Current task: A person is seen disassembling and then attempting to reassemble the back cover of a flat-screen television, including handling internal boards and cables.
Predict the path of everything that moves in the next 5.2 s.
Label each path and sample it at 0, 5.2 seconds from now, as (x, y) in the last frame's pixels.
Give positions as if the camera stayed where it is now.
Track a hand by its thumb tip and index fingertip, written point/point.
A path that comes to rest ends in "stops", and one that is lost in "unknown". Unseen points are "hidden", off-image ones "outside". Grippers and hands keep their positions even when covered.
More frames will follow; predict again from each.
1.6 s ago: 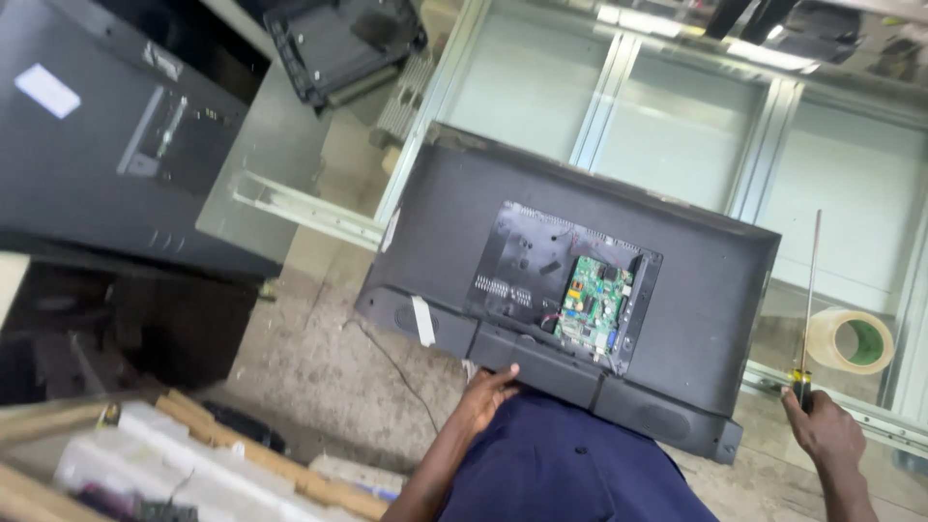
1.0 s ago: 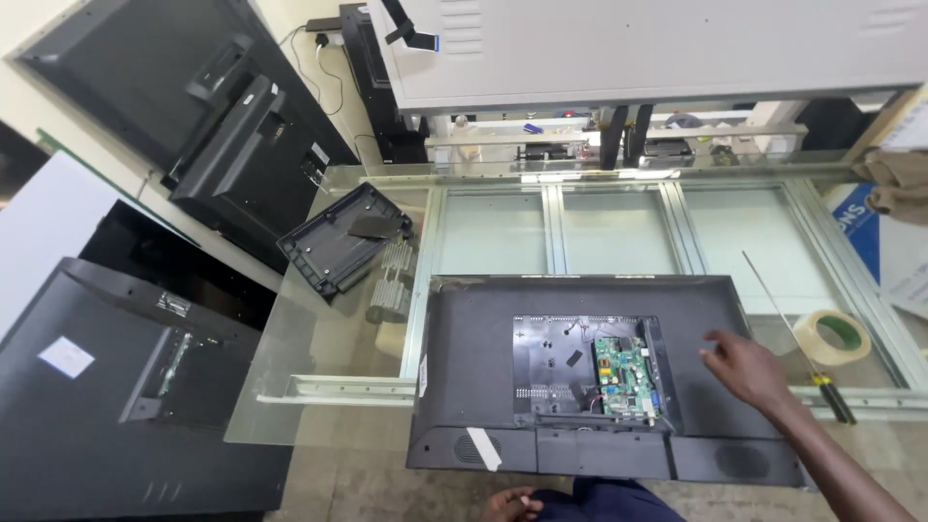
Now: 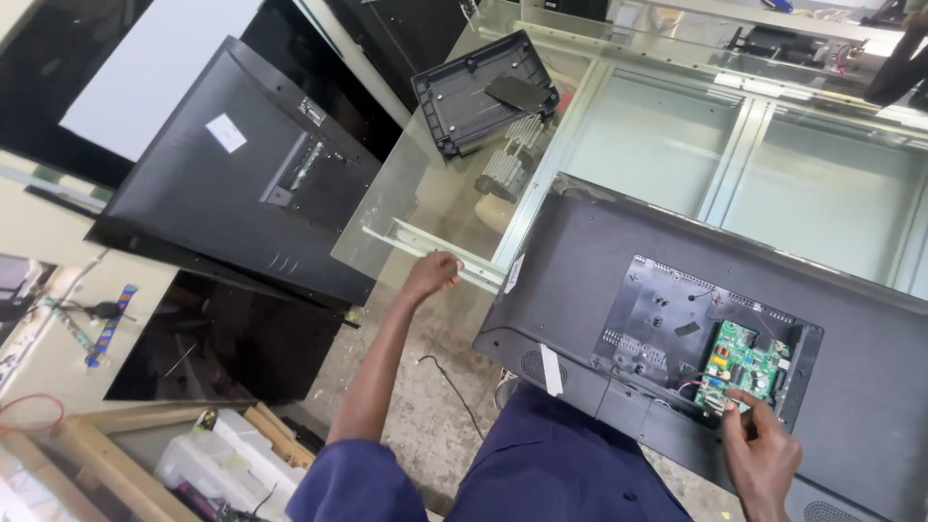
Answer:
black power cord with white connector: (458, 394) outside
right hand: (736, 407)/(732, 395) outside

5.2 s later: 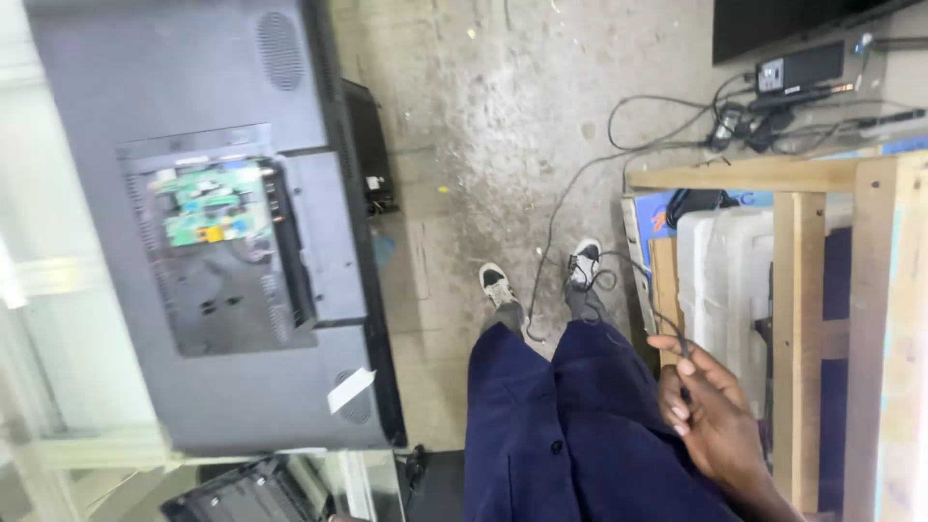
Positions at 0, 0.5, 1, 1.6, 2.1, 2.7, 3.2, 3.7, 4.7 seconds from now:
black plastic TV back cover: (244, 496) outside outside outside (165, 380) (193, 356) (202, 346) (202, 346) (196, 370)
black power cord with white connector: (660, 316) (724, 390) (700, 320) (791, 260) (703, 214) (640, 180) (564, 492) (472, 283) outside
right hand: (680, 364)/(652, 340) (741, 482)/(676, 374) (717, 335)/(659, 336) (875, 351)/(757, 280) unknown

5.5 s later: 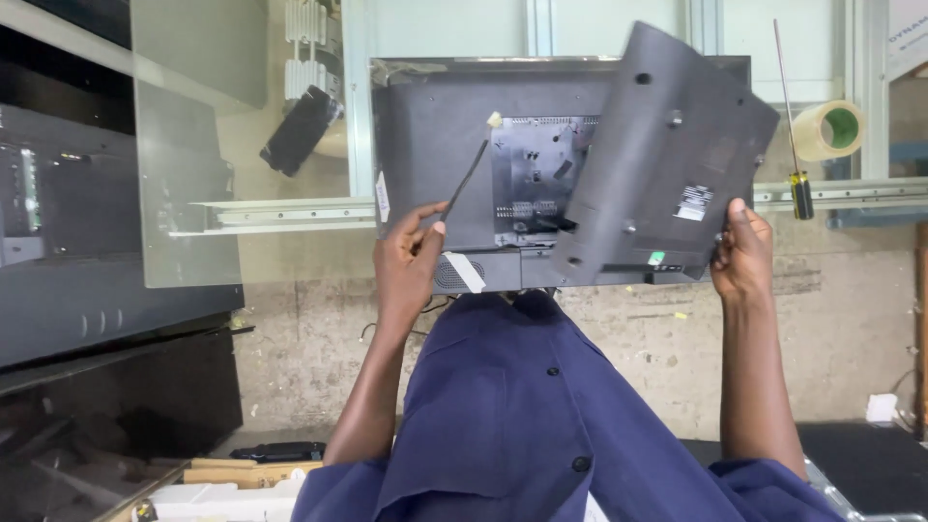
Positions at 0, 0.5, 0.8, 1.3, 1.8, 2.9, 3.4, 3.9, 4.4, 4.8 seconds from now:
black plastic TV back cover: (670, 160) (856, 239) (854, 260) (835, 258) (835, 244) (825, 233) (799, 218) (795, 215) (839, 191) (871, 173)
black power cord with white connector: (439, 222) (554, 252) (591, 264) (587, 287) (509, 298) (521, 298) (520, 306) (527, 300) (520, 250) (522, 263)
left hand: (440, 230)/(451, 214) (556, 191)/(564, 210) (589, 178)/(603, 188) (591, 189)/(574, 195) (557, 189)/(565, 199) (572, 196)/(574, 209) (565, 196)/(570, 205) (564, 204)/(574, 204) (616, 183)/(576, 210) (619, 187)/(577, 215)
right hand: (736, 203)/(734, 232) (886, 275)/(861, 300) (899, 288)/(871, 305) (892, 280)/(852, 270) (879, 282)/(858, 309) (857, 278)/(844, 311) (841, 260)/(835, 297) (837, 260)/(831, 295) (887, 238)/(875, 276) (904, 212)/(878, 230)

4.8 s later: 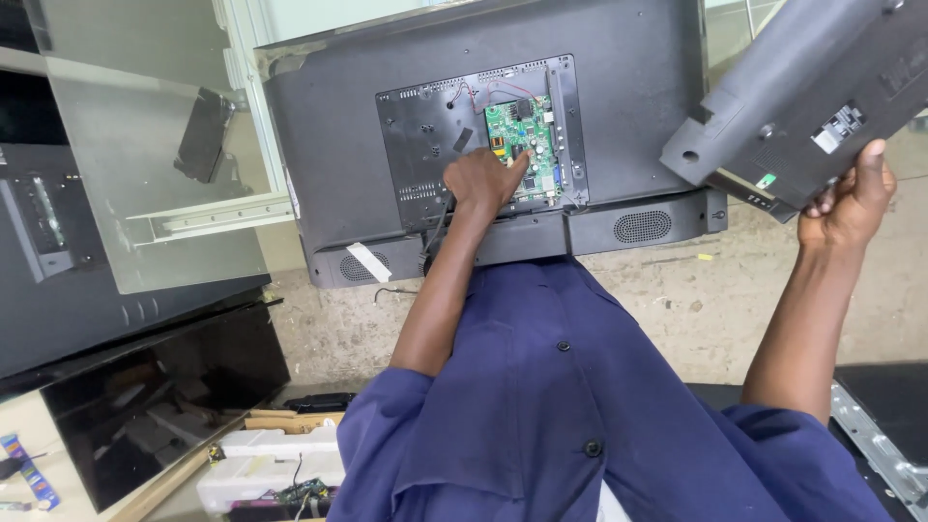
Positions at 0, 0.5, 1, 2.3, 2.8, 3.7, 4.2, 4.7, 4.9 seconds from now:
black plastic TV back cover: (812, 101) (803, 108) (787, 139) (609, 135) (530, 108) (531, 126) (554, 112) (558, 111) (563, 114)
black power cord with white connector: (432, 244) (440, 238) (446, 237) (418, 223) (397, 234) (412, 235) stops
left hand: (529, 149)/(491, 184) (526, 147)/(488, 167) (460, 249)/(445, 274) (395, 232)/(400, 226) (376, 225)/(404, 238) (402, 231)/(404, 244) (392, 226)/(408, 246) stops
right hand: (877, 142)/(851, 166) (866, 141)/(840, 167) (879, 185)/(874, 208) (678, 148)/(698, 188) (596, 110)/(628, 139) (588, 129)/(610, 156) (622, 127)/(630, 155) stops

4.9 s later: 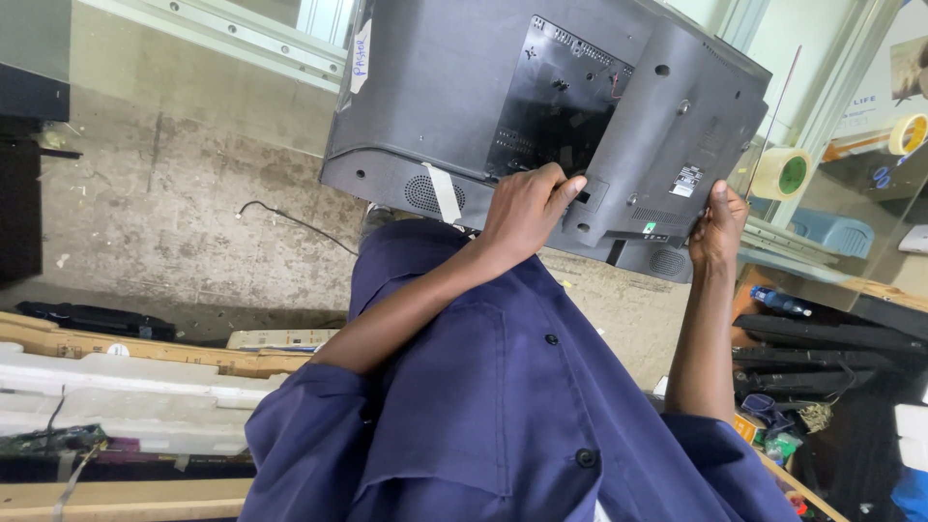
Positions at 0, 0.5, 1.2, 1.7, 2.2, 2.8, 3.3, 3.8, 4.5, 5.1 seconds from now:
black plastic TV back cover: (670, 142) (689, 154) (684, 151) (683, 152) (677, 147) (666, 140) (666, 135) (642, 132) (616, 119) (617, 121)
black power cord with white connector: (581, 194) (581, 204) (576, 198) (580, 199) (579, 196) (576, 191) (558, 188) (528, 160) (496, 144) (499, 140)
left hand: (580, 179)/(558, 202) (583, 194)/(560, 206) (574, 184)/(552, 202) (572, 183)/(550, 201) (573, 183)/(550, 201) (574, 182)/(555, 199) (583, 201)/(556, 186) (550, 169)/(532, 165) (518, 146)/(490, 153) (525, 150)/(498, 137)
right hand: (722, 182)/(708, 203) (739, 187)/(724, 210) (735, 183)/(721, 213) (732, 183)/(720, 215) (729, 181)/(716, 215) (716, 185)/(701, 196) (715, 186)/(704, 209) (689, 177)/(685, 202) (662, 164)/(673, 192) (652, 200)/(674, 168)

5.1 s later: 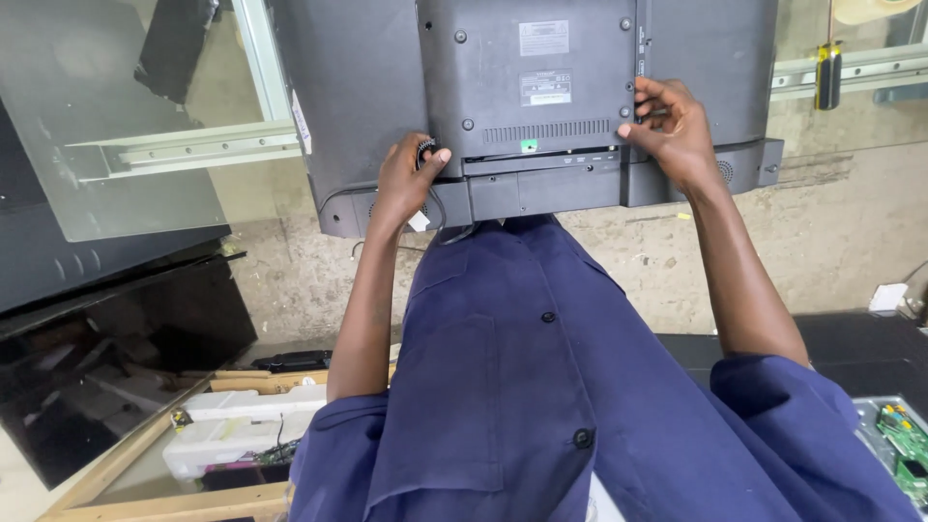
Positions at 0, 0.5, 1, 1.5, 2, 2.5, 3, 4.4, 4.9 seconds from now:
black plastic TV back cover: (534, 73) (534, 78) (534, 80) (533, 78) (530, 80) (533, 78) (538, 84) (537, 89) (540, 98)
left hand: (447, 151)/(433, 145) (451, 153)/(431, 143) (449, 152)/(427, 136) (455, 157)/(433, 139) (456, 161)/(431, 146) (453, 155)/(429, 143) (455, 154)/(432, 147) (461, 164)/(431, 155) (460, 162)/(428, 153)
right hand: (619, 131)/(634, 83) (599, 164)/(641, 81) (606, 155)/(653, 92) (617, 156)/(667, 89) (615, 158)/(654, 93) (600, 159)/(654, 93) (602, 159)/(640, 100) (613, 152)/(638, 100) (614, 154)/(639, 99)

